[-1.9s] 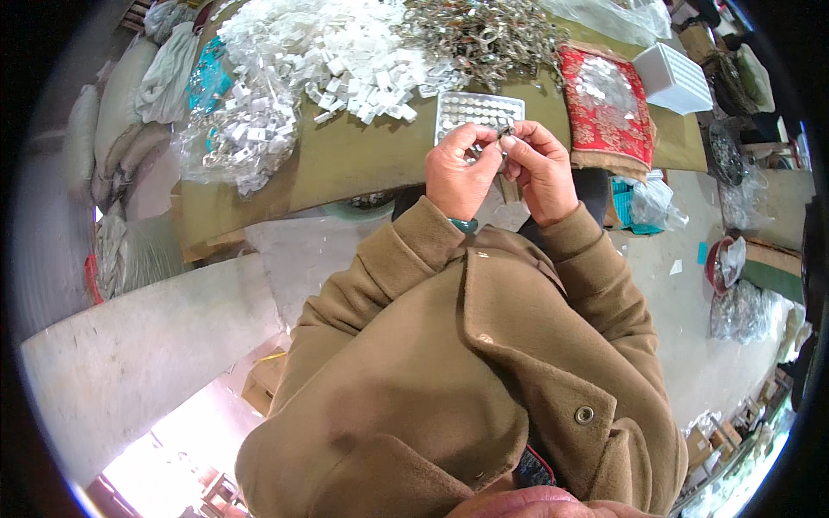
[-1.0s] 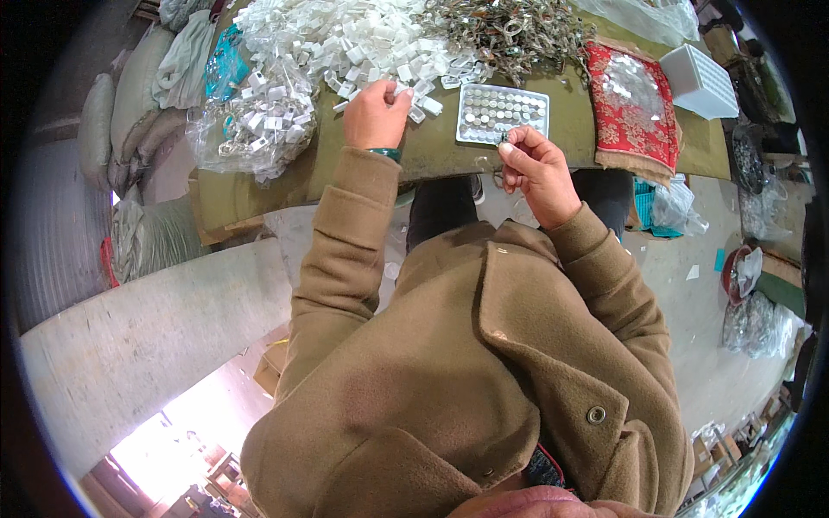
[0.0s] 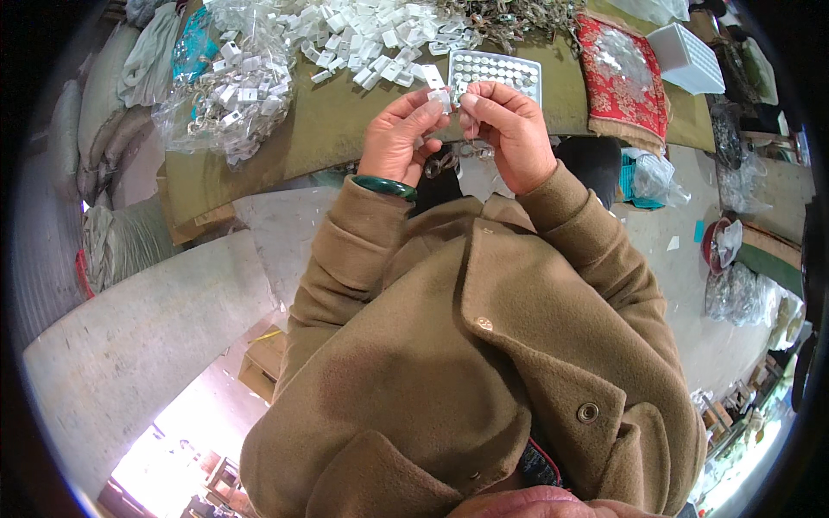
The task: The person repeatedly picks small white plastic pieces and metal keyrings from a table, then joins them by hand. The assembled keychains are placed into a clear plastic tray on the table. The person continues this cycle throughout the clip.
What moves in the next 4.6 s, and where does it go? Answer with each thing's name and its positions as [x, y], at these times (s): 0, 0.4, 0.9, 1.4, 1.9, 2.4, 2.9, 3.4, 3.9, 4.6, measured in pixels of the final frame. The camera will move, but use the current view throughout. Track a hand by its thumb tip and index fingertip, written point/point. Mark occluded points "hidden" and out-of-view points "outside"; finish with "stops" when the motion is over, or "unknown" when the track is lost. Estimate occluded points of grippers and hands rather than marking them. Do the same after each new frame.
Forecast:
metal keyring with clasp: [443, 157] [450, 153] [455, 152] [444, 163] [444, 174] [447, 178] [449, 178] [447, 173] [446, 173] [442, 166]
small white plastic casing: [437, 87] [442, 79] [453, 84] [437, 101] [435, 102] [439, 103] [445, 105] [449, 98] [451, 114] [436, 103]
left hand: [434, 103]/[436, 89] [438, 102]/[434, 82] [452, 105]/[447, 94] [422, 96]/[433, 95] [418, 104]/[430, 101] [440, 117]/[445, 112] [442, 121]/[451, 114] [444, 114]/[453, 106] [450, 118]/[454, 107] [427, 111]/[435, 113]
right hand: [469, 99]/[465, 100] [461, 105]/[460, 108] [461, 108]/[459, 106] [470, 110]/[473, 98] [468, 124]/[475, 109] [505, 95]/[504, 88] [489, 91]/[484, 83] [483, 95]/[483, 86] [467, 118]/[467, 110] [475, 94]/[470, 90]

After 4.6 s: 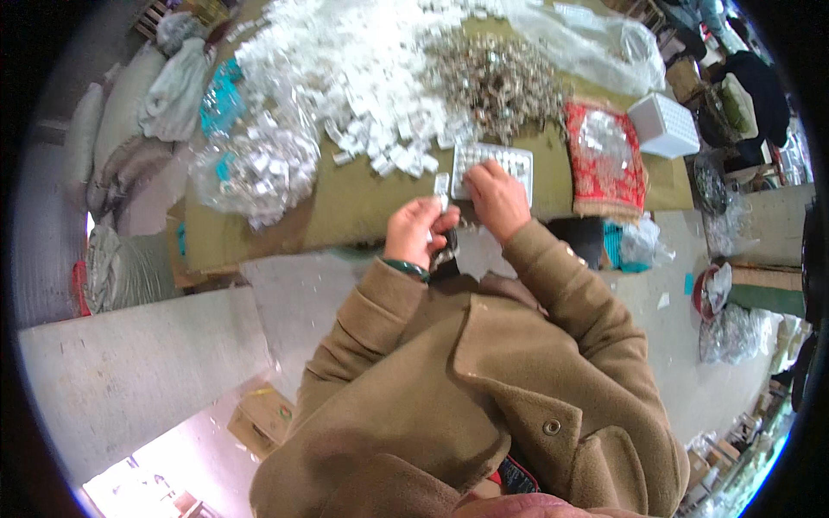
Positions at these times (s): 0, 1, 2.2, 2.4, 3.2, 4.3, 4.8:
metal keyring with clasp: [444, 249] [470, 254] [469, 255] [470, 262] [482, 258] [491, 259] [491, 272]
small white plastic casing: [442, 192] [458, 185] [475, 185] [475, 193] [478, 208] [512, 218] [512, 227]
left hand: [434, 199]/[440, 200] [460, 200]/[464, 196] [469, 202]/[479, 204] [462, 197]/[474, 201] [462, 199]/[473, 212] [508, 210]/[521, 221] [509, 218]/[521, 230]
right hand: [475, 183]/[471, 179] [476, 199]/[475, 192] [476, 190]/[465, 193] [479, 190]/[459, 196] [484, 222]/[478, 199] [586, 157]/[587, 156] [595, 169]/[599, 169]

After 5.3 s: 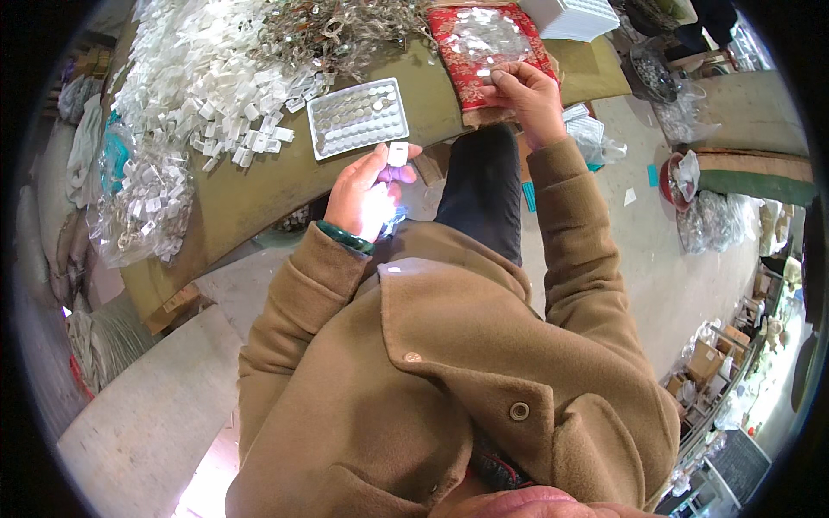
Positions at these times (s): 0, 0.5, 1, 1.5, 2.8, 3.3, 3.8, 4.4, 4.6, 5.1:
metal keyring with clasp: [390, 216] [410, 187] [396, 200] [385, 208] [367, 209] [242, 190] hidden hidden hidden hidden
small white plastic casing: [398, 154] [426, 122] [396, 133] [384, 140] [371, 156] [210, 143] hidden hidden hidden hidden
metal keyring with clasp: hidden hidden hidden hidden hidden hidden hidden hidden [304, 10] [288, 94]
left hand: [384, 146]/[413, 150] [404, 114]/[428, 123] [382, 127]/[399, 130] [364, 133]/[385, 139] [359, 148]/[371, 157] [217, 136]/[227, 119] [96, 197]/[95, 179] [276, 176]/[291, 170] [257, 161]/[273, 149] [272, 149]/[287, 132]
right hand: [498, 71]/[494, 74] [455, 104]/[448, 107] [426, 130]/[412, 117] [411, 124]/[405, 112] [387, 152]/[384, 146] [360, 79]/[355, 73] [318, 13]/[310, 6] outside outside [287, 65]/[286, 68]

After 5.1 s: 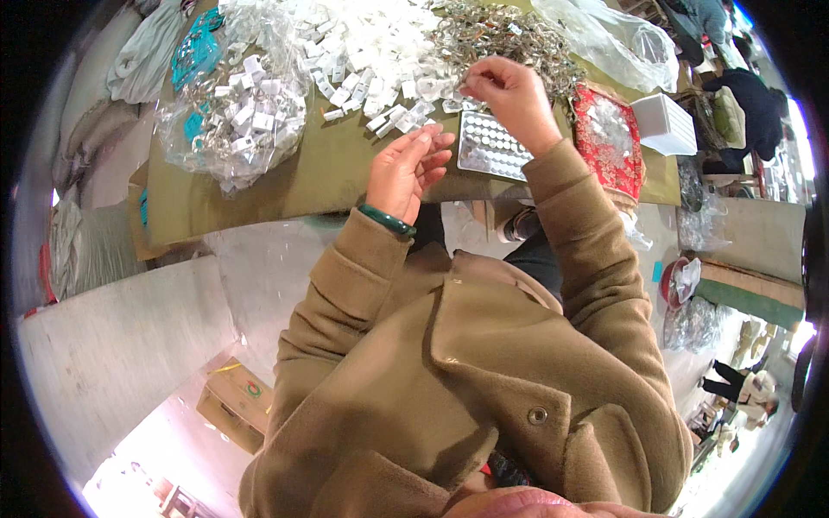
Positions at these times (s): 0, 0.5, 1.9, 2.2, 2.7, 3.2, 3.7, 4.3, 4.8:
metal keyring with clasp: [461, 96] [450, 123] [442, 137] [446, 134] [447, 146] [444, 141] [453, 136] [448, 140] [448, 149]
metal keyring with clasp: hidden [445, 142] [445, 162] [450, 170] [453, 171] [442, 174] [446, 174] [433, 184] [432, 175]
left hand: [423, 136]/[437, 127] [428, 116]/[442, 112] [430, 134]/[437, 141] [436, 138]/[435, 138] [439, 142]/[443, 143] [436, 139]/[430, 132] [438, 137]/[438, 136] [436, 146]/[438, 140] [439, 146]/[440, 145]
right hand: [476, 71]/[470, 72] [476, 131]/[475, 124] [467, 132]/[460, 123] [458, 136]/[452, 122] [457, 134]/[445, 124] [463, 142]/[468, 135] [465, 137]/[471, 130] [460, 148]/[459, 130] [460, 142]/[451, 123]

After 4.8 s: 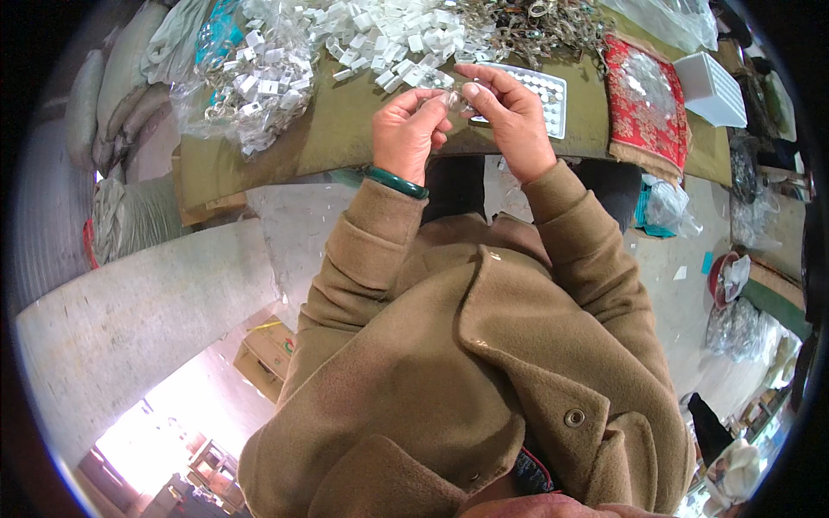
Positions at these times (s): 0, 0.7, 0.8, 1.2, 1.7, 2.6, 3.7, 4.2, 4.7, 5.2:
metal keyring with clasp: [455, 100] [453, 93] [451, 94] [440, 128] [461, 146] [486, 134] [471, 147] [485, 158] [482, 158] [477, 153]
small white plastic casing: hidden hidden hidden hidden hidden hidden [380, 92] [449, 106] [476, 93] [462, 100]
left hand: [444, 97]/[447, 95] [420, 86]/[413, 76] [417, 85]/[423, 82] [429, 96]/[441, 97] [470, 115]/[473, 121] [479, 122]/[475, 118] [375, 98]/[375, 101] [442, 115]/[447, 109] [469, 118]/[464, 93] [459, 106]/[465, 102]
right hand: [467, 91]/[456, 73] [469, 100]/[465, 81] [465, 105]/[462, 86] [471, 117]/[469, 100] [495, 118]/[485, 100] [499, 112]/[499, 107] [458, 123]/[462, 123] [478, 124]/[477, 122] [485, 126]/[484, 124] [503, 114]/[494, 114]

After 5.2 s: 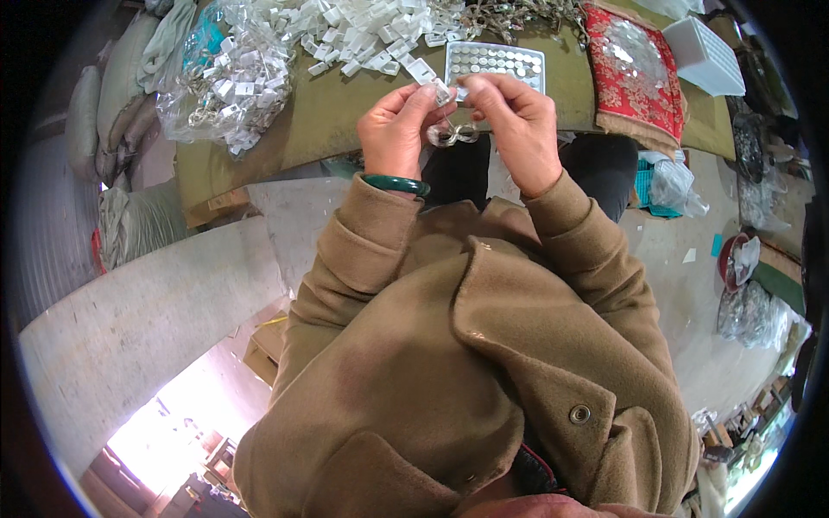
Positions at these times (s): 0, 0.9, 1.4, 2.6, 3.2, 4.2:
metal keyring with clasp: [449, 132] [474, 124] [471, 130] [466, 129] [514, 136] [516, 127]
small white plastic casing: [429, 80] [440, 82] [439, 76] [443, 87] [486, 105] [496, 84]
left hand: [426, 87]/[435, 83] [432, 86]/[443, 86] [436, 83]/[437, 81] [429, 90]/[443, 86] [484, 120]/[493, 115] [490, 99]/[498, 95]
right hand: [471, 90]/[463, 92] [478, 102]/[479, 108] [470, 108]/[471, 106] [469, 106]/[474, 116] [554, 73]/[553, 68] [528, 80]/[532, 71]

